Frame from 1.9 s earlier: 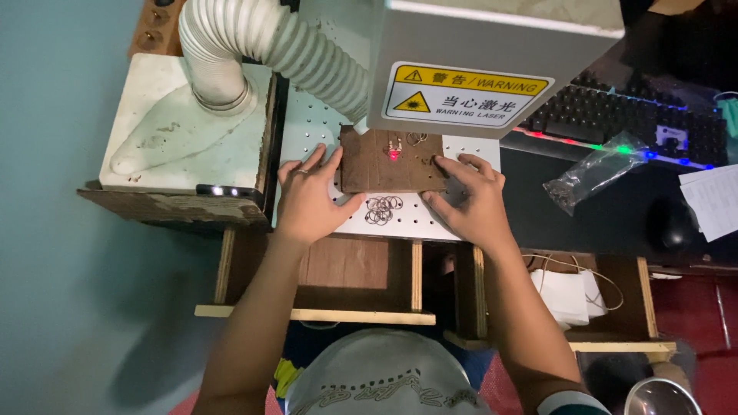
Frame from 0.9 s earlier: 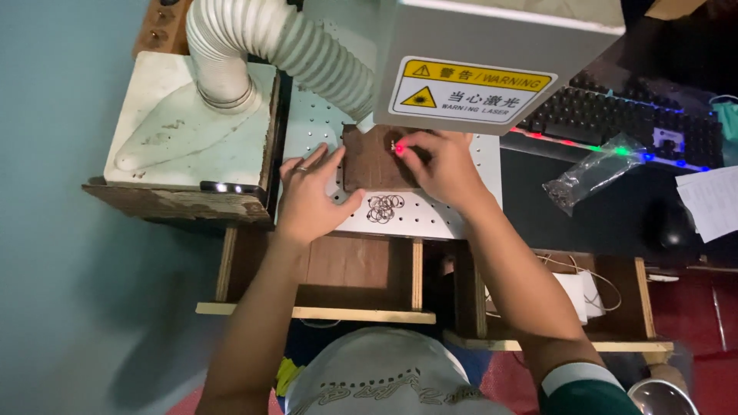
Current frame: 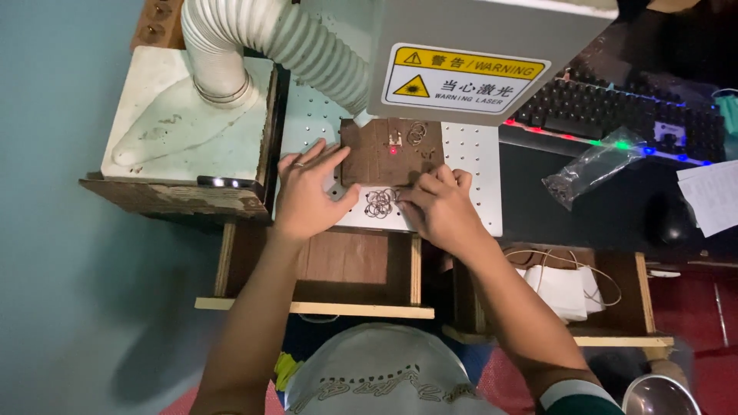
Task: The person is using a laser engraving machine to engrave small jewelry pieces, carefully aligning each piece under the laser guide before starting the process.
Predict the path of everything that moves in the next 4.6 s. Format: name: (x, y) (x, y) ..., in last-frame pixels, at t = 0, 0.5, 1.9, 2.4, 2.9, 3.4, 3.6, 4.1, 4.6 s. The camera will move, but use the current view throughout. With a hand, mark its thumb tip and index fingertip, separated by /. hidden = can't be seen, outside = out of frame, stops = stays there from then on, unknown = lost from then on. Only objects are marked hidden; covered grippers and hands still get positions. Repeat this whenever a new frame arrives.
thin metal ring: (394, 197) (421, 161) (393, 148) stops
left hand: (356, 188)/(348, 151) (364, 172)/(363, 159) (380, 165)/(378, 154) (382, 149)/(381, 149) (382, 149)/(382, 147) (358, 192)/(336, 141) stops
right hand: (405, 202)/(404, 199) (426, 168)/(422, 164) (402, 151)/(398, 143) (405, 149)/(399, 142) (404, 147)/(397, 142) (424, 198)/(433, 154) (432, 193)/(436, 153) stops

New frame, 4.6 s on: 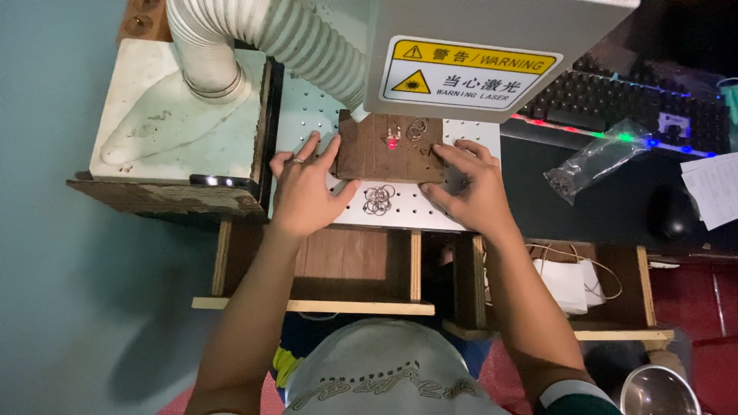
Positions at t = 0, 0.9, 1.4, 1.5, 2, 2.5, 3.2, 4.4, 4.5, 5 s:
thin metal ring: (392, 142) (392, 142) (405, 142) (406, 161) (425, 233) (428, 238) hidden hidden hidden hidden
left hand: (355, 183)/(337, 136) (354, 183)/(329, 133) (350, 171)/(345, 158) (379, 186)/(374, 168) (412, 225)/(418, 220) (413, 230)/(419, 231) (382, 187)/(389, 185) (340, 154)/(339, 150) stops
right hand: (431, 190)/(435, 149) (432, 155)/(437, 124) (409, 144)/(405, 139) (406, 166)/(404, 162) (436, 233)/(459, 216) (438, 234)/(467, 229) (459, 157)/(453, 160) (408, 195)/(404, 195) (408, 193)/(401, 192) (398, 197)/(396, 197)

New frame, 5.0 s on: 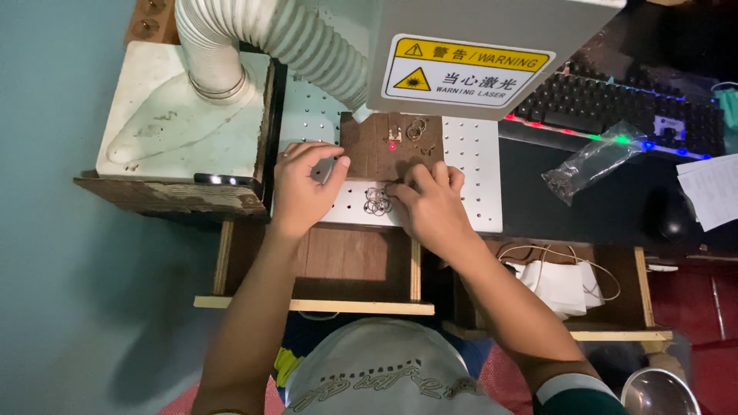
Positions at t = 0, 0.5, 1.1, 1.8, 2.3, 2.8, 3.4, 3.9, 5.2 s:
thin metal ring: hidden hidden (396, 190) (414, 193) (413, 189) (413, 195) (407, 191) (405, 184) (394, 143)
left hand: (342, 155)/(342, 151) (350, 162)/(350, 160) (352, 163)/(356, 162) (407, 191)/(410, 190) (404, 194)/(409, 187) (406, 197)/(419, 185) (399, 188)/(408, 182) (392, 187)/(396, 171) (384, 142)/(386, 139)
right hand: (398, 197)/(397, 197) (404, 194)/(403, 194) (409, 187)/(403, 188) (417, 197)/(420, 189) (418, 193)/(425, 184) (410, 202)/(415, 186) (405, 203)/(413, 200) (412, 189)/(413, 186) (404, 143)/(401, 137)

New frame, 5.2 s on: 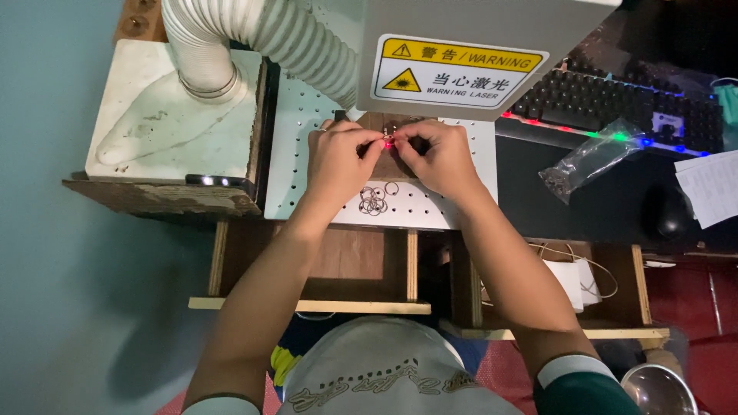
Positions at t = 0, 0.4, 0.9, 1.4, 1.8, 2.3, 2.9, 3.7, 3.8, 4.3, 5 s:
left hand: (379, 141)/(381, 138) (380, 141)/(381, 138) (379, 140)/(379, 138) (378, 140)/(379, 138) (380, 140)/(380, 139) (374, 144)/(374, 135) (356, 182)/(332, 137) stops
right hand: (399, 142)/(395, 136) (401, 140)/(395, 135) (401, 141)/(397, 135) (398, 143)/(398, 139) (400, 141)/(397, 136) (412, 141)/(412, 128) (419, 186)/(428, 146) (420, 186)/(428, 146) (419, 186)/(429, 145) (419, 189)/(431, 145) (394, 145)/(392, 138)

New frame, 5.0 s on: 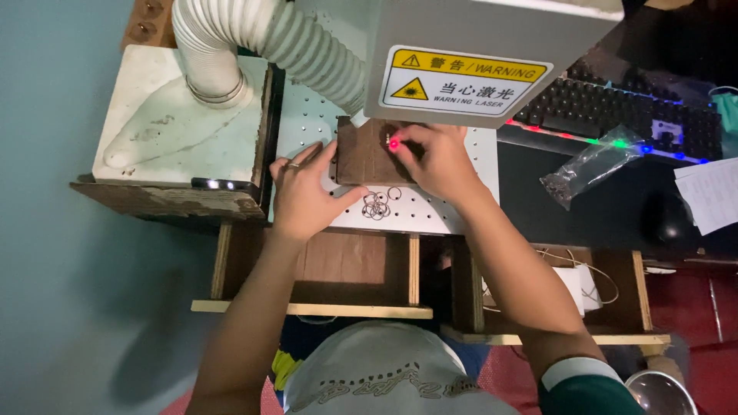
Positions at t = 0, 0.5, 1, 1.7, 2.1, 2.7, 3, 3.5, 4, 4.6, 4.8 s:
thin metal ring: (394, 143) (411, 129) hidden hidden hidden hidden hidden hidden hidden hidden hidden
thin metal ring: (394, 194) (394, 194) (393, 194) (398, 189) (399, 189) (400, 181) (397, 175) (392, 149) stops
left hand: (365, 190)/(333, 141) (364, 190)/(334, 142) (363, 189)/(334, 143) (395, 201)/(391, 191) (393, 195)/(393, 177) (392, 189)/(390, 175) (390, 178)/(386, 172) (377, 149)/(377, 145) (382, 147)/(384, 145) (367, 193)/(336, 137) (364, 186)/(335, 142)
right hand: (397, 150)/(395, 144) (412, 130)/(422, 108) (403, 202)/(400, 198) (409, 186)/(405, 189) (400, 193)/(398, 193) (408, 186)/(408, 177) (399, 179)/(403, 176) (401, 150)/(400, 144) (402, 152)/(401, 146) (419, 200)/(436, 151) (425, 195)/(431, 154)

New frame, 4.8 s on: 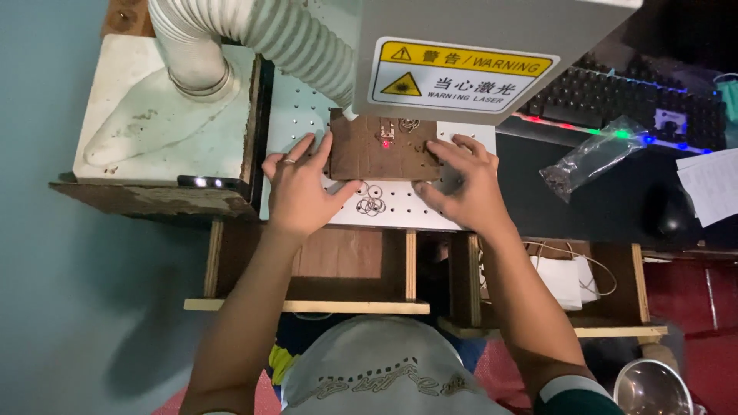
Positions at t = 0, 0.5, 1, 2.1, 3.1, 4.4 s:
thin metal ring: (386, 142) (386, 142) (386, 142) (386, 142) (402, 211) (438, 307)
left hand: (358, 182)/(328, 135) (357, 182)/(329, 136) (356, 182)/(328, 136) (358, 182)/(324, 136) (408, 227)/(407, 217) (415, 294)/(426, 291)
right hand: (421, 190)/(428, 148) (422, 189)/(428, 148) (421, 188)/(428, 149) (424, 189)/(434, 147) (404, 203)/(403, 200) (455, 306)/(503, 287)

